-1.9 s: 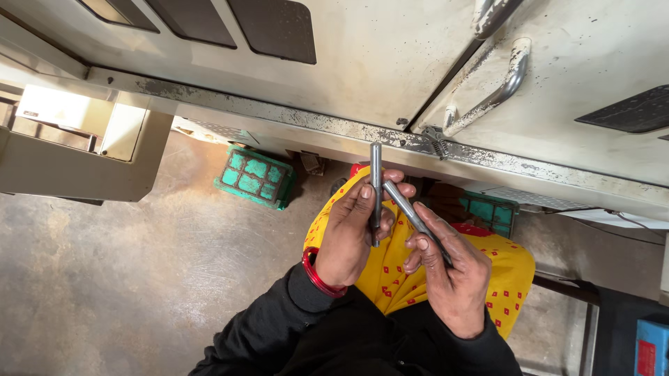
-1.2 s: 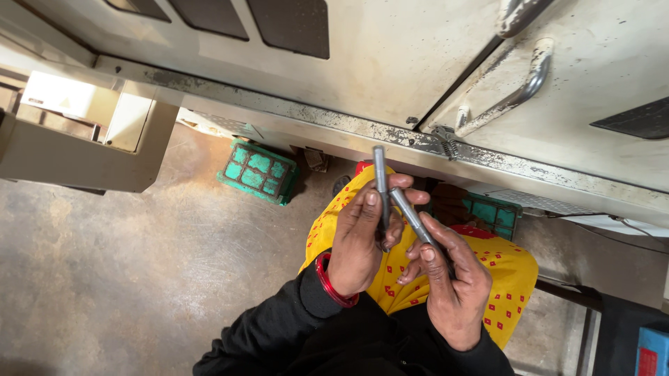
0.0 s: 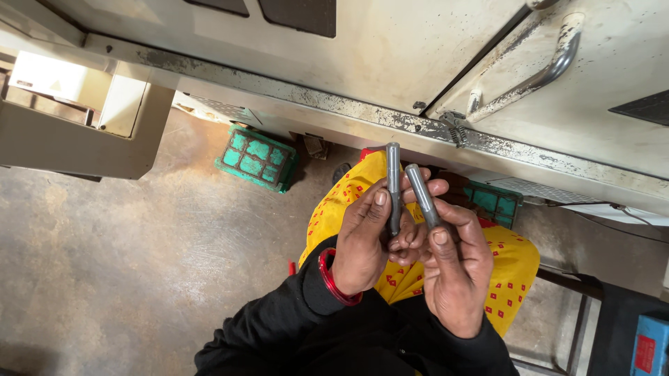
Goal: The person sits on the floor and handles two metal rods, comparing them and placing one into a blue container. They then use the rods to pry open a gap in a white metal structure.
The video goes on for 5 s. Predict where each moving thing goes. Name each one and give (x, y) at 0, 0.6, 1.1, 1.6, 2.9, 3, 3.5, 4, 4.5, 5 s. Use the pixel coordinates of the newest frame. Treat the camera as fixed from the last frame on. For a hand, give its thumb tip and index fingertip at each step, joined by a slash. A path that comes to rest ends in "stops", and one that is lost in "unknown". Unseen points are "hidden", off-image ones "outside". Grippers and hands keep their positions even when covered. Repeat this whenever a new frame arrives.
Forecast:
steel rod: (394, 190) (390, 194) (385, 192) (399, 197) (430, 221) (433, 224) (433, 229) (412, 217) (422, 212) (437, 227)
steel rod: (428, 207) (424, 227) (416, 229) (423, 217) (482, 213) (481, 214) (484, 217) (469, 232) (462, 238) (478, 266)
left hand: (382, 189)/(419, 171) (370, 183)/(411, 187) (371, 188)/(408, 188) (384, 197)/(423, 187) (408, 223)/(425, 211) (414, 226)/(428, 214) (435, 237)/(431, 219) (401, 210)/(418, 206) (438, 231)/(437, 213) (460, 250)/(457, 223)
right hand: (440, 233)/(433, 208) (436, 253)/(435, 225) (424, 252)/(426, 228) (428, 240)/(430, 226) (457, 236)/(447, 206) (452, 236)/(442, 211) (453, 233)/(447, 216) (467, 248)/(442, 216) (455, 253)/(460, 222) (461, 278)/(495, 243)

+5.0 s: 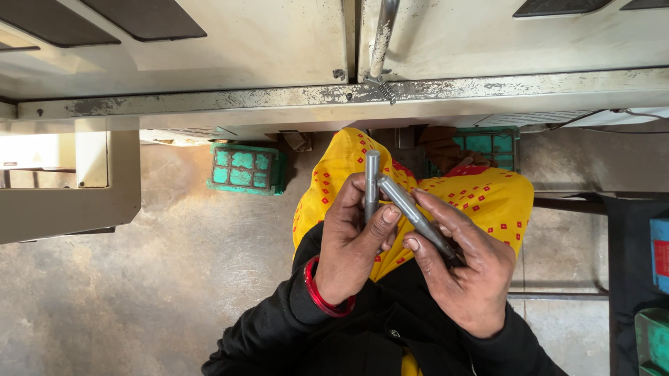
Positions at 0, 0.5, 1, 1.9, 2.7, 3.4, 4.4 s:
steel rod: (371, 194) (368, 194) (365, 203) (381, 200) (378, 234) (360, 202) (374, 190)
steel rod: (420, 221) (419, 225) (418, 230) (396, 213) (448, 199) (428, 210) (416, 218)
left hand: (395, 210)/(391, 185) (391, 212)/(388, 191) (397, 227)/(388, 199) (370, 195)/(397, 167) (385, 203)/(413, 204) (362, 190)/(372, 157) (364, 181)/(398, 174)
right hand: (410, 237)/(428, 194) (411, 237)/(437, 201) (413, 227)/(453, 207) (391, 223)/(414, 209) (473, 192)/(473, 181) (436, 225)/(425, 213) (417, 236)/(422, 197)

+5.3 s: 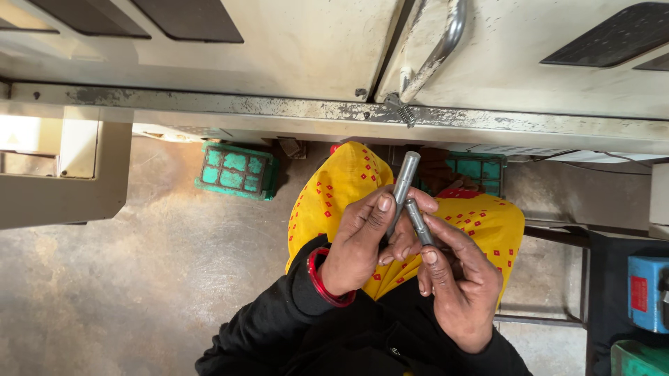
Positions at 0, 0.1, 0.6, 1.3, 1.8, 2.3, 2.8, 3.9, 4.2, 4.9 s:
steel rod: (399, 196) (398, 197) (396, 197) (384, 199) (388, 202) (392, 204) (392, 203) (406, 218) (393, 207) (394, 209)
steel rod: (424, 235) (423, 236) (422, 235) (418, 235) (419, 239) (422, 240) (420, 240) (416, 248) (423, 242) (421, 244)
left hand: (383, 196)/(428, 206) (381, 197)/(427, 206) (375, 195)/(425, 207) (362, 197)/(420, 203) (367, 202)/(421, 213) (370, 202)/(425, 212) (370, 203)/(422, 214) (385, 221)/(431, 235) (372, 202)/(425, 217) (372, 208)/(421, 222)
right hand: (429, 251)/(430, 219) (430, 252)/(430, 219) (434, 249)/(427, 219) (430, 253)/(426, 224) (431, 254)/(423, 226) (438, 250)/(422, 226) (433, 252)/(422, 226) (432, 256)/(420, 236) (437, 254)/(428, 232) (435, 257)/(427, 238)

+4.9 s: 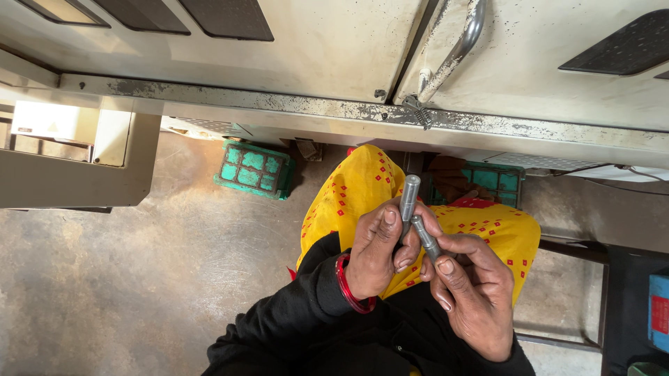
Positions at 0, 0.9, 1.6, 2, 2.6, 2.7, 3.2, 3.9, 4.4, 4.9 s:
steel rod: (407, 210) (401, 209) (402, 208) (435, 225) (415, 217) (417, 219) (401, 208) (402, 209) (403, 210) (423, 198)
steel rod: (432, 248) (432, 251) (481, 229) (552, 277) outside outside (642, 320) (589, 333) (623, 340) outside
flat notched metal gauge: hidden hidden outside outside outside outside outside (612, 339) stops
left hand: (385, 208)/(433, 225) (380, 202)/(436, 215) (393, 197)/(410, 207) (436, 220)/(455, 228) (419, 210)/(431, 206) (420, 212)/(431, 207) (404, 202)/(414, 198) (405, 201)/(413, 199) (409, 208)/(420, 201) (423, 191)/(438, 184)
right hand: (446, 260)/(438, 242) (452, 251)/(429, 238) (500, 251)/(551, 208) (554, 273)/(525, 260) outside outside (632, 328)/(661, 333) (577, 332)/(603, 344) (608, 338)/(613, 342) outside

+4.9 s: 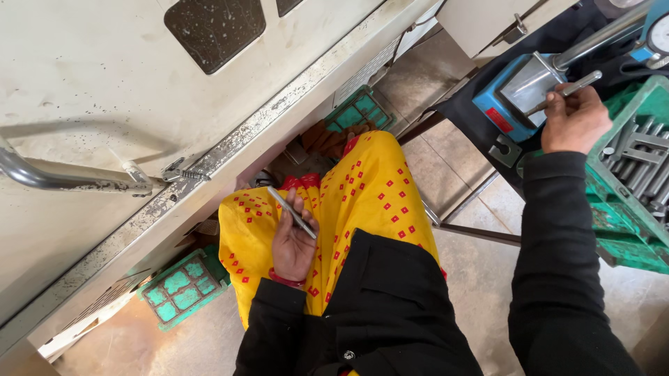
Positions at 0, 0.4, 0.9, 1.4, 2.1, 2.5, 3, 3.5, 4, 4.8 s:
steel rod: (292, 213) (292, 210) (292, 208) (291, 209) (291, 210) (293, 210) (291, 210) (290, 210) (289, 209) (306, 214)
steel rod: (562, 93) (565, 94) (567, 95) (571, 95) (581, 84) (585, 80) (586, 78) (586, 76) (562, 85) (298, 218)
left hand: (283, 212)/(291, 191) (286, 211)/(291, 190) (286, 209)/(290, 188) (286, 210)/(290, 189) (286, 210)/(290, 190) (286, 209)/(291, 189) (285, 209)/(289, 189) (284, 210)/(288, 189) (286, 210)/(281, 188) (297, 211)/(310, 193)
right hand: (556, 97)/(561, 88) (534, 106)/(545, 99) (533, 109)/(545, 105) (534, 108)/(546, 106) (544, 97)/(553, 97) (547, 94)/(555, 95) (548, 92)/(557, 92) (545, 93)/(563, 90) (539, 94)/(540, 94) (310, 228)/(309, 212)

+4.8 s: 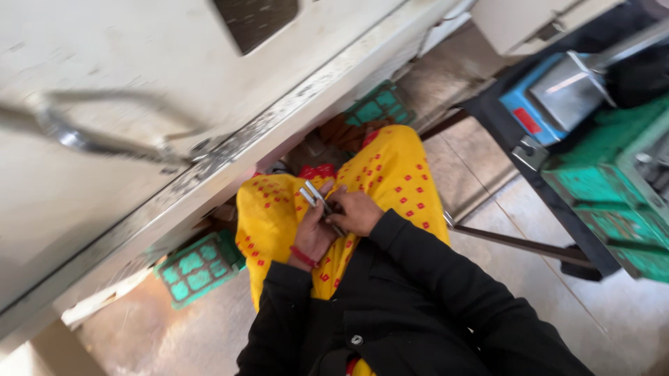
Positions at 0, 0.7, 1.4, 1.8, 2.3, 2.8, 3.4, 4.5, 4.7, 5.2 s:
steel rod: (325, 205) (610, 101) (607, 104) (613, 100) (621, 90) (624, 88) (622, 89) (529, 164) (513, 155) (366, 183)
steel rod: (317, 208) (316, 208) (317, 207) (315, 208) (315, 208) (315, 208) (317, 208) (317, 212) (322, 213) (328, 216)
left hand: (317, 201)/(331, 184) (311, 196)/(321, 184) (311, 195)/(322, 184) (310, 195)/(321, 184) (309, 195)/(321, 184) (310, 195)/(321, 184) (312, 195)/(323, 186) (306, 197)/(321, 194) (318, 197)/(333, 190) (327, 210)/(343, 201)
right hand: (328, 219)/(328, 203) (587, 111)/(597, 107) (571, 117)/(584, 114) (578, 109)/(586, 106) (588, 98)/(594, 97) (590, 97)/(600, 96) (606, 88)/(614, 88) (520, 164)/(537, 157) (500, 157)/(511, 151) (349, 200)/(351, 188)

